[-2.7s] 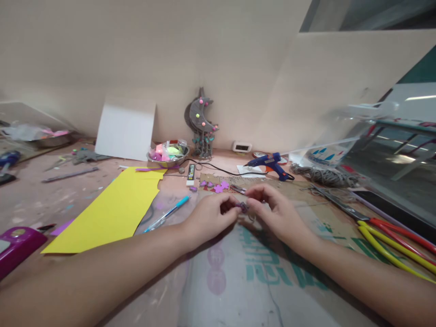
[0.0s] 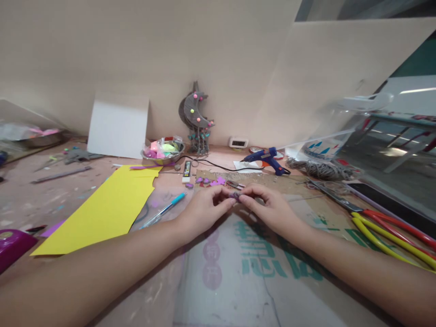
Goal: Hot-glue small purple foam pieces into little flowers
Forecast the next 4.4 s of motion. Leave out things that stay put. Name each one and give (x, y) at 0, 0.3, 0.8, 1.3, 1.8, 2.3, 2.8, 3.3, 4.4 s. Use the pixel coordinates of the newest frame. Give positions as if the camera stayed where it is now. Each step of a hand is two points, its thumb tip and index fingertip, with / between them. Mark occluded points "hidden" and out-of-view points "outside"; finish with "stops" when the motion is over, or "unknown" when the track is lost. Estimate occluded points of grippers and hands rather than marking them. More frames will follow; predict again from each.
left hand: (235, 201)/(239, 200) (228, 187)/(229, 187) (228, 188)/(229, 196) (236, 200)/(238, 201) (236, 202)/(242, 205) (235, 191)/(236, 199) (235, 202)/(238, 204) (236, 197)/(238, 202) (230, 194)/(229, 201)

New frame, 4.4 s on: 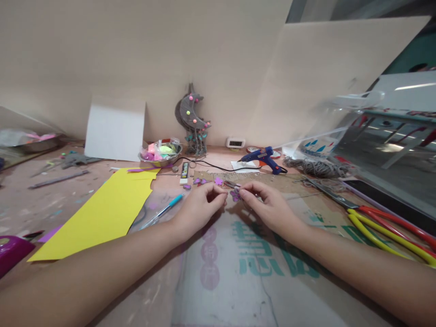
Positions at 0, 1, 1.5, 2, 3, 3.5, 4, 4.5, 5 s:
small purple foam flower: (235, 194) (232, 197) (228, 191) (227, 188) (229, 193) (229, 194) (230, 194) (230, 195) (228, 190)
small metal snips: (232, 184) (236, 187) (254, 173) (241, 185) (239, 188) (238, 190) (238, 190) (238, 191) (247, 170)
left hand: (227, 194)/(226, 201) (227, 197)/(228, 200) (223, 191)/(224, 194) (223, 189)/(220, 192) (224, 192)/(225, 196) (225, 193)/(225, 197) (226, 194)/(225, 198) (227, 194)/(226, 199) (224, 190)/(223, 194)
right hand: (240, 191)/(239, 198) (246, 193)/(239, 185) (266, 179)/(256, 177) (249, 188)/(243, 177) (247, 194)/(240, 183) (248, 194)/(239, 184) (247, 194)/(238, 184) (247, 194)/(237, 185) (253, 181)/(246, 170)

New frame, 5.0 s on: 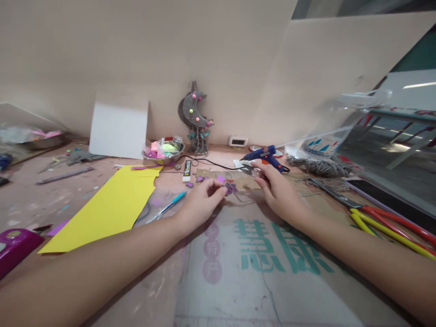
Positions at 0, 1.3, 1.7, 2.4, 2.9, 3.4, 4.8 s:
small purple foam flower: (231, 188) (199, 131) (212, 176) (213, 175) (213, 175) (224, 184) (234, 197)
small metal snips: (249, 168) (235, 181) stops
left hand: (226, 188)/(226, 192) (199, 131)/(196, 141) (211, 174)/(207, 181) (211, 174)/(207, 182) (212, 175)/(208, 184) (219, 182)/(219, 187) (232, 197)/(230, 199)
right hand: (255, 180)/(249, 168) (270, 173)/(267, 163) (231, 223)/(219, 195) (239, 239)/(215, 239) (263, 244)/(235, 221) (249, 209)/(250, 227) (236, 188)/(233, 196)

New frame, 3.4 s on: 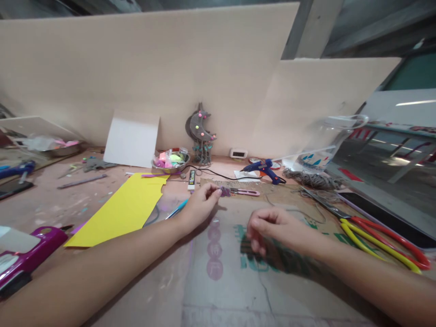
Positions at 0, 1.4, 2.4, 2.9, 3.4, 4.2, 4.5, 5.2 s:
small purple foam flower: (225, 192) (234, 204) (231, 203) (231, 199) (229, 201) (229, 196) (231, 195) (230, 200)
left hand: (221, 190)/(220, 195) (232, 204)/(230, 205) (231, 203)/(228, 206) (230, 197)/(230, 196) (227, 194)/(227, 202) (217, 184)/(216, 192) (224, 193)/(222, 197) (228, 197)/(227, 206)
right hand: (246, 213)/(247, 229) (235, 196)/(232, 202) (234, 198)/(230, 203) (233, 198)/(234, 202) (230, 204)/(231, 209) (232, 199)/(236, 207) (233, 198)/(235, 204) (234, 197)/(234, 203)

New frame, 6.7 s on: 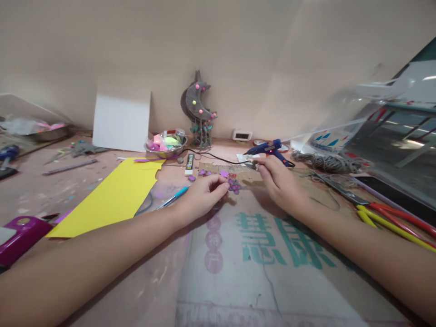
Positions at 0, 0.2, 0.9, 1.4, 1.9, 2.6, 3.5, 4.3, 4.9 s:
small metal snips: (248, 163) (250, 171) (239, 185) (240, 186) (240, 185) (239, 185) (240, 185) (240, 187) (241, 184)
right hand: (260, 167)/(251, 161) (253, 179)/(246, 170) (245, 190)/(240, 181) (244, 191)/(240, 181) (247, 189)/(240, 179) (245, 190)/(241, 180) (247, 190)/(240, 180) (245, 192)/(239, 181) (247, 188)/(241, 179)

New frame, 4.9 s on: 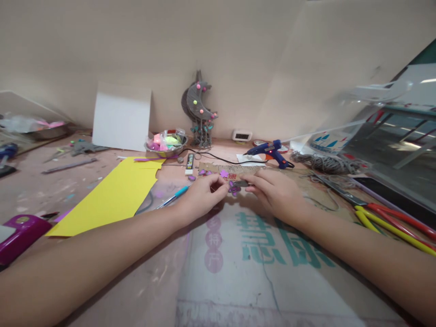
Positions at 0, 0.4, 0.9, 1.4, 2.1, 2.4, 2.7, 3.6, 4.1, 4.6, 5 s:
small purple foam flower: (233, 188) (232, 188) (232, 187) (233, 187) (233, 188) (240, 189) (242, 192) (237, 191) (237, 182) (241, 193) (240, 193)
small metal snips: (242, 183) (241, 185) (240, 184) (241, 185) (243, 183) (263, 180) (264, 187) (256, 195) (260, 187) (258, 194) (257, 196)
left hand: (230, 186)/(226, 194) (230, 187)/(226, 193) (229, 186)/(226, 194) (229, 187)/(227, 194) (229, 186)/(226, 193) (233, 191)/(233, 195) (234, 192)/(233, 196) (233, 189)/(235, 189) (224, 177)/(224, 188) (238, 194)/(241, 189) (237, 195)/(238, 196)
right hand: (247, 188)/(242, 179) (246, 189)/(242, 180) (245, 188)/(241, 180) (246, 189)/(241, 181) (248, 187)/(242, 177) (256, 184)/(252, 176) (249, 185)/(245, 187) (244, 196)/(239, 195) (245, 184)/(242, 188) (244, 192)/(238, 193) (247, 196)/(239, 196)

